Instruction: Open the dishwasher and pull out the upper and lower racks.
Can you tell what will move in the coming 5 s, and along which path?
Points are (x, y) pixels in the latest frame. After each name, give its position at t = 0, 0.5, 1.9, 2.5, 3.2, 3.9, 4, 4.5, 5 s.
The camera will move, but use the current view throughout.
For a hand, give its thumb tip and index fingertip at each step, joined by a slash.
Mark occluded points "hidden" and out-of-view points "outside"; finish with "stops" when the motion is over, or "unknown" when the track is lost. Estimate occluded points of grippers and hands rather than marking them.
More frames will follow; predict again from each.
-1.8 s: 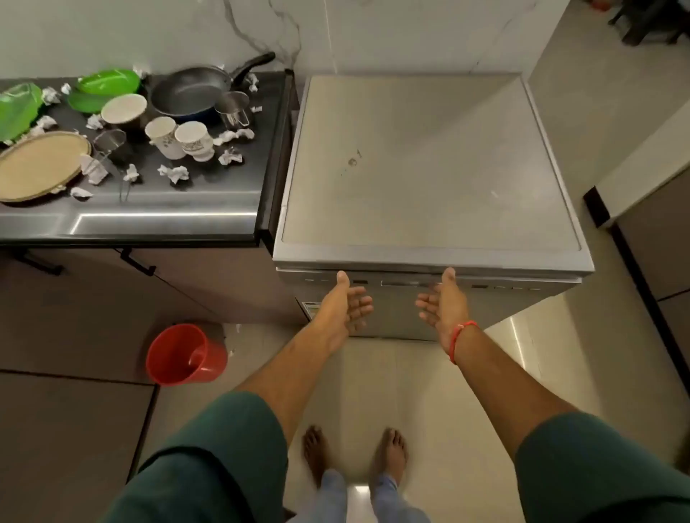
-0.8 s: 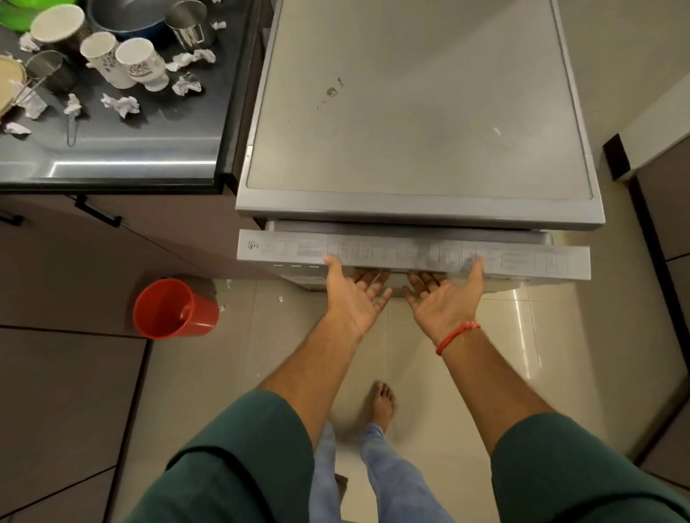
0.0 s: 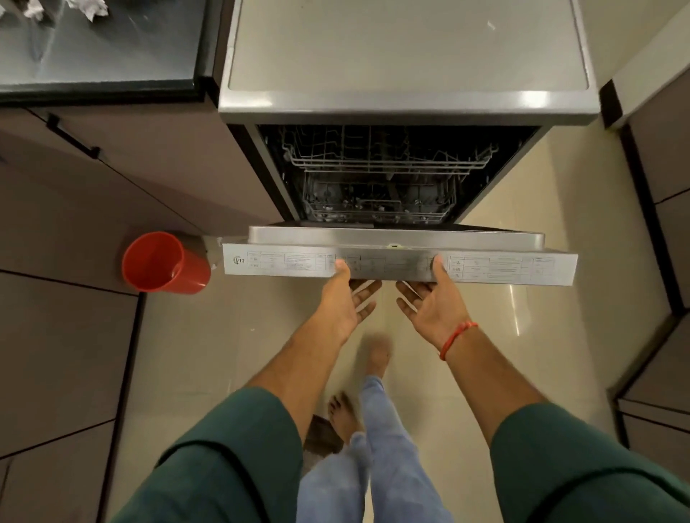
silver dishwasher door: (397, 250) (391, 269) (384, 285) (377, 304) (378, 312) stops
left hand: (342, 259)/(363, 269) (336, 296)/(359, 303) (357, 347)/(357, 302) (354, 390)/(360, 335) (372, 429)/(354, 371) (354, 434)/(354, 391) (353, 434)/(354, 392) (349, 427)/(354, 390) (354, 408)/(349, 379)
right hand: (434, 257)/(411, 265) (413, 308)/(398, 316) (391, 348)/(397, 310) (386, 390)/(385, 335) (386, 422)/(388, 372) (376, 435)/(381, 394) (374, 434)/(380, 395) (374, 425)/(378, 395) (369, 405)/(374, 383)

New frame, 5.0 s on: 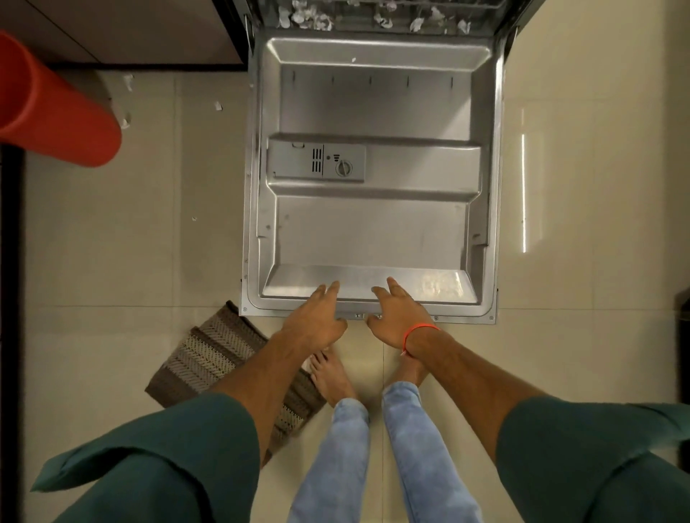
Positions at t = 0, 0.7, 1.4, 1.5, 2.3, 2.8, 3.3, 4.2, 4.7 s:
left hand: (344, 319)/(336, 277) (363, 118)/(333, 84) outside outside outside outside outside outside outside
right hand: (367, 315)/(375, 284) (418, 107)/(425, 103) outside outside outside outside outside outside outside

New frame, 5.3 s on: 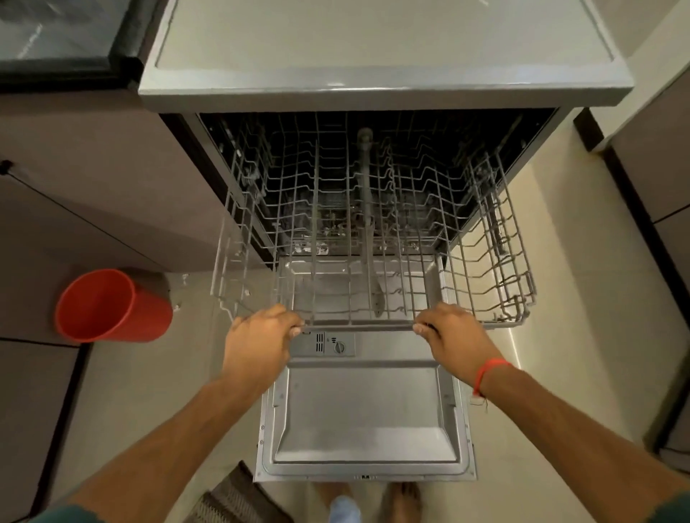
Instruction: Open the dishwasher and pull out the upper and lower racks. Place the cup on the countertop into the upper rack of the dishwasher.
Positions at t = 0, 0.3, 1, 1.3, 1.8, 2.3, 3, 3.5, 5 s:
grey wire upper dishwasher rack: (369, 221) (372, 232) (372, 253) stops
left hand: (290, 324)/(296, 327) (296, 338)/(306, 335) (295, 375)/(305, 370) (309, 388)/(303, 353) (214, 403)/(168, 313) outside outside outside outside
right hand: (418, 324)/(419, 334) (427, 335)/(425, 344) (425, 375)/(425, 373) (421, 390)/(421, 356) (387, 336)/(400, 266) outside/(31, 170) outside outside outside

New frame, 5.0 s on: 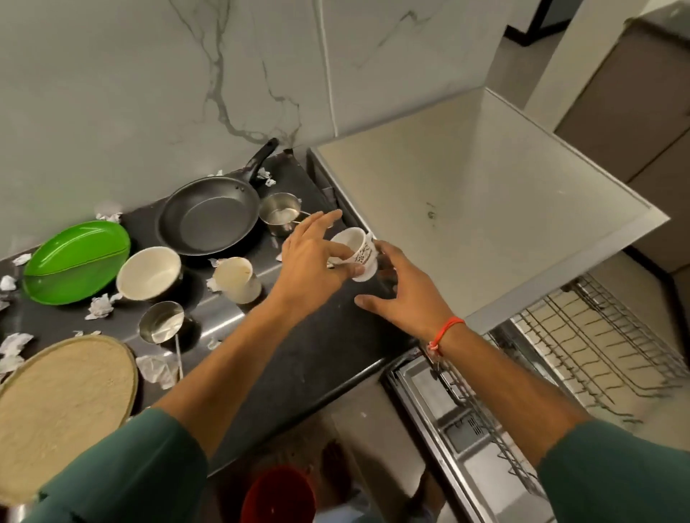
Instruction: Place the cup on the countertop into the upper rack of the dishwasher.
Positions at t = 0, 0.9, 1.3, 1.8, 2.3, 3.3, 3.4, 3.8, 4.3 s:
white footed cup with dark pattern: (357, 253) (608, 393) (534, 427) (512, 427) (512, 434) stops
white cup with floral pattern: (237, 279) (237, 279) (237, 279) (237, 279) (237, 279) (239, 275) (241, 272) (301, 251) (573, 302)
left hand: (359, 267)/(355, 252) (564, 397)/(561, 380) (515, 407)/(513, 394) (507, 402)/(510, 393) (532, 379)/(537, 359) (243, 289)/(227, 268) (247, 286)/(233, 266) (283, 266)/(293, 257) (489, 309)/(490, 300)
right hand: (354, 299)/(369, 244) (608, 419)/(615, 378) (533, 440)/(530, 414) (514, 448)/(515, 412) (539, 372)/(558, 355) (248, 293)/(251, 268) (247, 290)/(247, 265) (300, 277)/(300, 229) (561, 324)/(593, 290)

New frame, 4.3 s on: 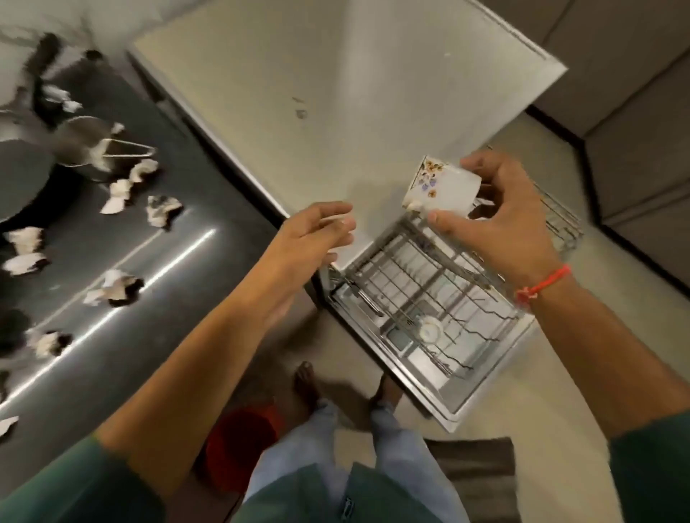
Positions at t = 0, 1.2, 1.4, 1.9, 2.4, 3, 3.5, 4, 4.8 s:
white cup with floral pattern: (442, 189) (399, 302) (401, 304) stops
small steel measuring cup: outside outside outside outside outside outside outside (182, 178) (478, 268)
left hand: (349, 219)/(355, 207) (401, 291)/(409, 273) (406, 286)/(412, 267) (344, 224)/(342, 193) outside outside outside (197, 215)/(166, 178) (476, 271)/(469, 234)
right hand: (430, 219)/(464, 169) (411, 315)/(396, 287) (409, 318)/(398, 286) (421, 194)/(430, 167) (83, 264)/(62, 228) outside outside (188, 177)/(186, 185) (468, 284)/(477, 258)

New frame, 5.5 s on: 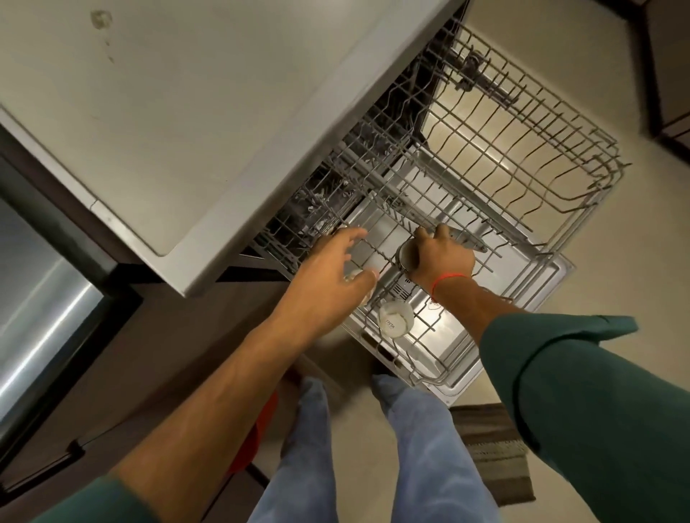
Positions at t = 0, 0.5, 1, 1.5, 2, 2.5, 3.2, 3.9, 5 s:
large steel measuring cup: outside outside outside outside outside outside (374, 246) (336, 186) (341, 193)
left hand: (375, 268)/(368, 223) (347, 266)/(335, 204) outside outside outside outside (440, 302)/(390, 220) (379, 181)/(327, 182) (378, 188)/(314, 174)
right hand: (415, 271)/(423, 237) (374, 220)/(411, 170) outside outside outside outside (545, 249)/(527, 284) (398, 235)/(388, 246) (422, 234)/(415, 237)

